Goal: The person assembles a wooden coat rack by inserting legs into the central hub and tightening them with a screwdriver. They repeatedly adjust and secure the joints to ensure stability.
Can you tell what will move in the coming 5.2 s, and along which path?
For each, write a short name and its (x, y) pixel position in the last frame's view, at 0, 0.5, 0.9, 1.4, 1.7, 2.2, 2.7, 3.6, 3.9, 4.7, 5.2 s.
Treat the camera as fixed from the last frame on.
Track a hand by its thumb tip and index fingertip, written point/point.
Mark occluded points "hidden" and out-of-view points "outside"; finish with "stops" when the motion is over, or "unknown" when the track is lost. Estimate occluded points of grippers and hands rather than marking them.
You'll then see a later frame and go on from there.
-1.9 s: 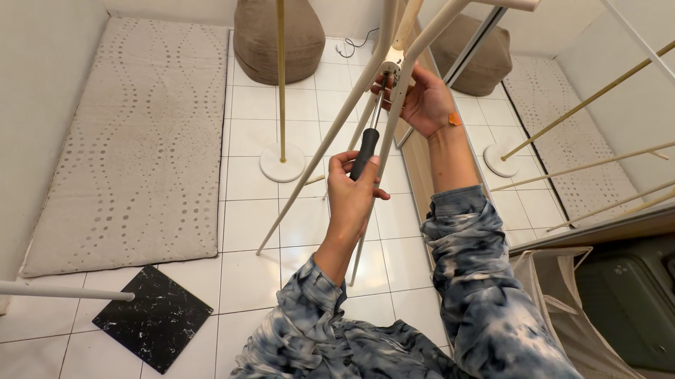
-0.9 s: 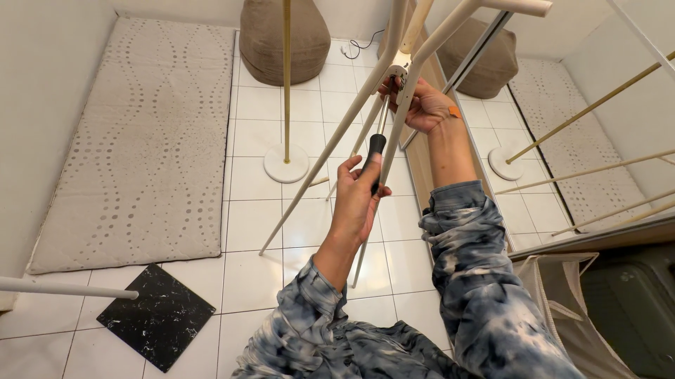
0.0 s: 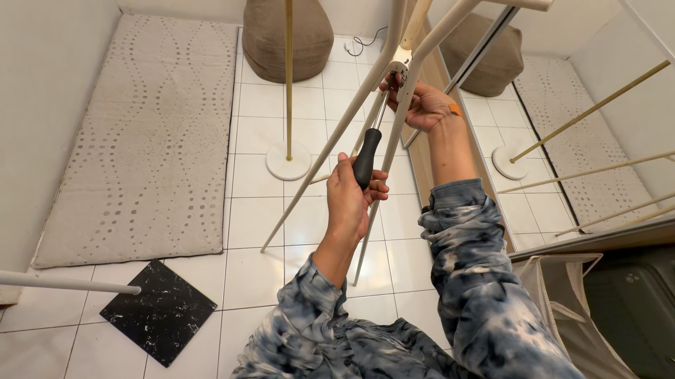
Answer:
left hand: (346, 155)/(367, 163) (343, 157)/(365, 164) (348, 157)/(365, 162) (353, 156)/(367, 163) (340, 155)/(363, 165) (343, 157)/(372, 163) (350, 157)/(373, 168) (369, 162)/(368, 170) (371, 162)/(359, 158) (367, 161)/(359, 162) (354, 157)/(379, 169)

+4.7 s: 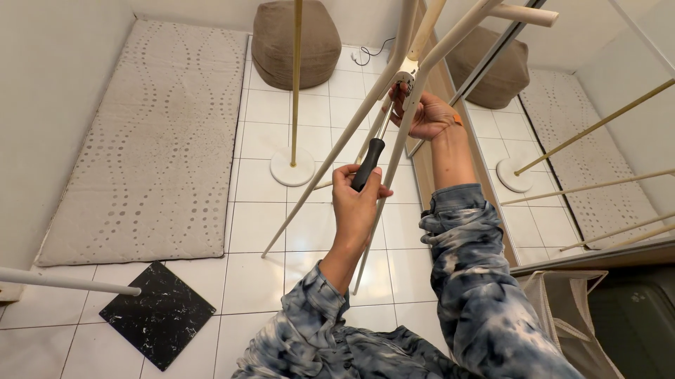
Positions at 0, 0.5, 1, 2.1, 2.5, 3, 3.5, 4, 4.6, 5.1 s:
black-handled screwdriver: (377, 145) (383, 146) (375, 156) (411, 253) outside outside outside (324, 218) (241, 152) (198, 147)
cream three-legged coat rack: (406, 74) (409, 74) (406, 73) (420, 85) (420, 85) (420, 85) (420, 85) (420, 85) (395, 105) (385, 74)
left hand: (373, 166)/(365, 167) (361, 162)/(385, 175) (360, 174)/(371, 191) (380, 253)/(382, 263) outside outside outside (299, 236)/(304, 215) (217, 179)/(217, 157) (177, 178)/(174, 157)
right hand: (407, 85)/(404, 85) (411, 84)/(407, 83) (406, 87)/(405, 89) (470, 253)/(466, 242) outside outside outside (450, 244)/(444, 230) (362, 77)/(396, 93) (354, 63)/(381, 51)

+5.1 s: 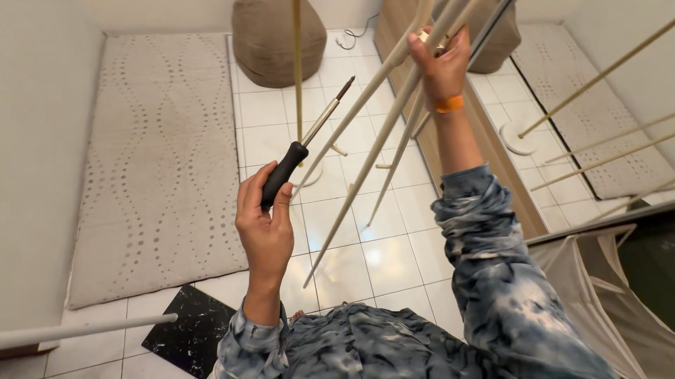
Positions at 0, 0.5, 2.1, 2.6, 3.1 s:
black-handled screwdriver: (298, 151) (296, 158) (424, 118) (353, 129) (349, 132)
cream three-legged coat rack: (430, 44) (421, 37) hidden (412, 70) hidden
left hand: (288, 183)/(277, 164) (286, 190)/(274, 171) (427, 147)/(410, 126) (354, 158)/(337, 139) (349, 164)/(331, 144)

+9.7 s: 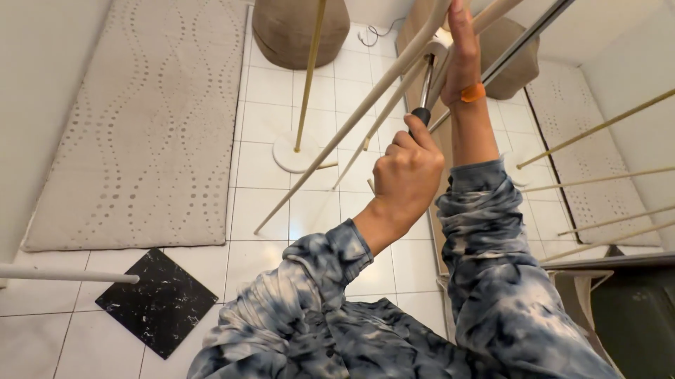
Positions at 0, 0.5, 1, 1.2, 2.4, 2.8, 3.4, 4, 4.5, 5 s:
black-handled screwdriver: (421, 115) (420, 110) (413, 103) (413, 102) (402, 100) (402, 109) (407, 117) (404, 123) (411, 127) (402, 125)
cream three-legged coat rack: (437, 44) (432, 51) (432, 48) (431, 47) hidden (433, 52) (441, 49) (442, 51) (436, 61) (435, 64)
left hand: (411, 139)/(405, 113) (405, 131)/(398, 105) (392, 124)/(389, 118) (399, 123)/(392, 111) (417, 118)/(387, 112) (393, 112)/(390, 130) (384, 130)/(395, 141) (378, 136)/(392, 149) (384, 147)/(403, 150) (374, 142)/(393, 145)
right hand: (462, 7)/outside (453, 18)/(441, 32) unknown

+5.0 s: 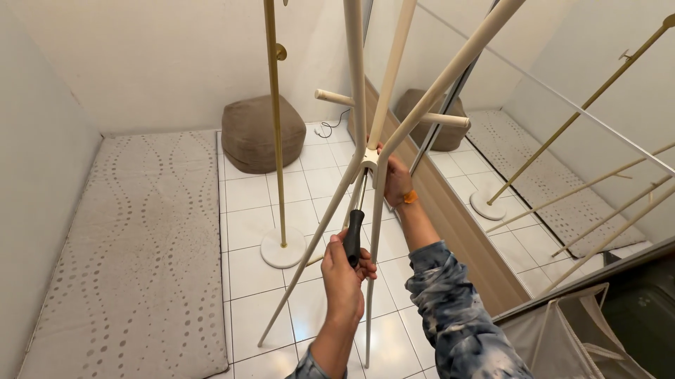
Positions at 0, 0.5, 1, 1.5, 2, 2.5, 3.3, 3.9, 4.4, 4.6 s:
cream three-legged coat rack: (370, 158) (371, 161) (373, 162) (371, 161) (373, 159) (380, 141) (378, 142) (377, 135) (373, 152) (376, 155)
left hand: (337, 240)/(355, 235) (337, 240)/(357, 240) (343, 239)/(365, 242) (349, 231)/(358, 230) (358, 249)/(344, 226) (368, 248)/(353, 224) (365, 253)/(359, 224) (363, 252)/(359, 222) (364, 252)/(359, 226) (368, 251)/(358, 226)
right hand: (384, 151)/(369, 141) (385, 151)/(371, 145) (386, 144)/(373, 148) (384, 144)/(370, 146) (386, 142)/(368, 147) (392, 126)/(376, 126) (392, 124)/(375, 134) (392, 118)/(375, 125) (386, 137)/(371, 142) (390, 137)/(375, 143)

